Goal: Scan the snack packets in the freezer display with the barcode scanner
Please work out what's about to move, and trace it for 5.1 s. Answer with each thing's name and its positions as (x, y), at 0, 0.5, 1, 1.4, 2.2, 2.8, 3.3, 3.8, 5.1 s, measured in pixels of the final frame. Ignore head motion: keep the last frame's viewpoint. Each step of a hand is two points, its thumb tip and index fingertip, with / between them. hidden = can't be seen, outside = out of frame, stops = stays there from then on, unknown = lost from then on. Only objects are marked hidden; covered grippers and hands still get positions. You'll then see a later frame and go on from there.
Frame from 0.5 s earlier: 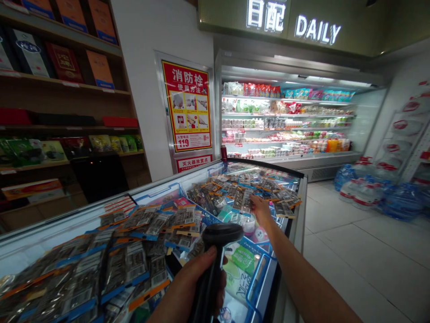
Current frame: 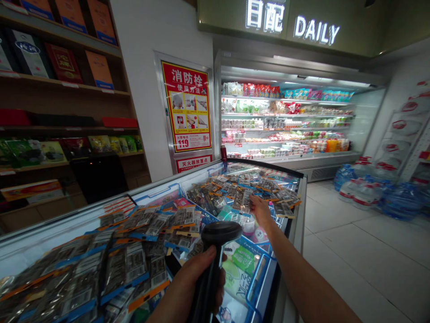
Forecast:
black and yellow barcode scanner: hidden hidden (255, 215) (295, 227) (264, 238) (268, 239) (262, 239) (267, 234) (296, 236)

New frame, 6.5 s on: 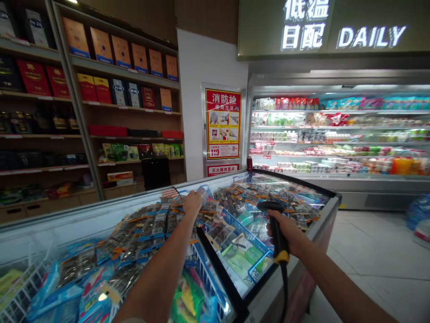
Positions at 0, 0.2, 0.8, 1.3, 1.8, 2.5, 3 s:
black and yellow barcode scanner: (277, 230) (264, 225) (297, 228) (333, 240) (294, 233) (266, 235) (286, 232)
blue-edged snack packet: hidden hidden hidden hidden (245, 201) (227, 199) (207, 192)
right hand: (267, 212)/(270, 220) (257, 209)/(260, 215) (291, 212)/(293, 218) (325, 222)/(327, 229) (285, 214)/(283, 221) (256, 213)/(255, 222) (279, 215)/(279, 222)

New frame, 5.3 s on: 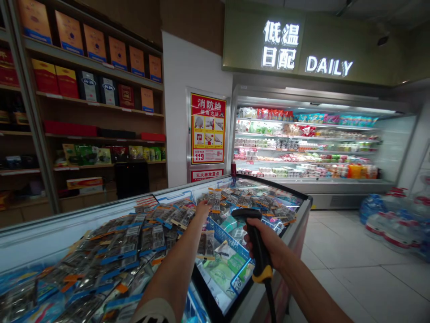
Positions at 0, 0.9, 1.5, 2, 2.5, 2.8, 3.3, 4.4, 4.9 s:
black and yellow barcode scanner: (256, 243) (255, 245) (253, 249) (253, 247) (253, 246) (253, 245) (255, 244) (258, 249) (249, 235)
orange-edged snack packet: (212, 202) (211, 203) (219, 206) (218, 206) (217, 205) (218, 206) (218, 205) (218, 206) (197, 196)
left hand: (212, 205)/(210, 202) (211, 205)/(208, 202) (216, 210)/(215, 211) (217, 211)/(214, 210) (218, 210)/(215, 210) (217, 209)/(216, 209) (218, 210)/(216, 209) (217, 209)/(215, 208) (194, 197)/(192, 196)

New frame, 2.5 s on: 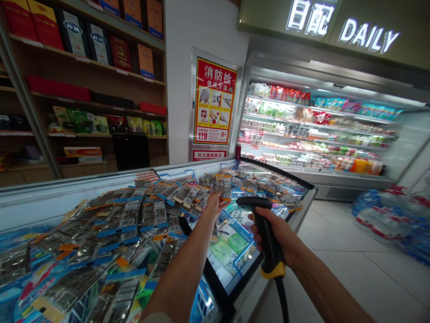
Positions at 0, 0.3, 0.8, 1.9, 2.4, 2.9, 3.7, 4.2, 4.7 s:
black and yellow barcode scanner: (266, 234) (267, 233) (268, 232) (271, 238) (260, 222) (253, 210) (289, 212) (285, 219) (270, 226)
orange-edged snack packet: (222, 187) (223, 187) (223, 187) (223, 187) (202, 175) hidden hidden hidden hidden
dark snack packet in clear wrap: hidden hidden hidden hidden hidden hidden (233, 174) (234, 189) (223, 189)
left hand: (222, 191)/(220, 191) (222, 191)/(220, 190) (222, 191)/(220, 190) (221, 191)/(220, 189) (198, 176)/(196, 175) (148, 180)/(144, 176) (236, 177)/(226, 171) (242, 191)/(233, 188) (226, 193)/(225, 186)
right hand: (255, 209)/(252, 217) (256, 209)/(253, 217) (258, 208)/(256, 217) (257, 213)/(256, 221) (252, 202)/(251, 209) (248, 196)/(250, 202) (283, 199)/(280, 201) (279, 203)/(277, 207) (264, 204)/(259, 211)

